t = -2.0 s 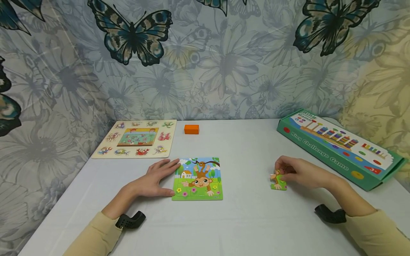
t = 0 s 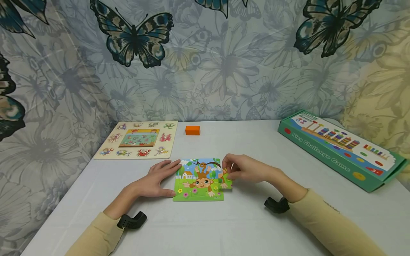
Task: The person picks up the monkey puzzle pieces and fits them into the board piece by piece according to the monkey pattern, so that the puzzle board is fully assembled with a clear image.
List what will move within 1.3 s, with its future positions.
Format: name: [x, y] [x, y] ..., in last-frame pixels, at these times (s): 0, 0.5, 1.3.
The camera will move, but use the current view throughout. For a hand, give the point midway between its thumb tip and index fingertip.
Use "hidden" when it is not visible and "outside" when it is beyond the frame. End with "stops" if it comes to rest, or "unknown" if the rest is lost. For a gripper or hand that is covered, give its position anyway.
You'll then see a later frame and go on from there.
green monkey jigsaw piece: [225, 181] [214, 186] hidden
right hand: [232, 175] [220, 180] unknown

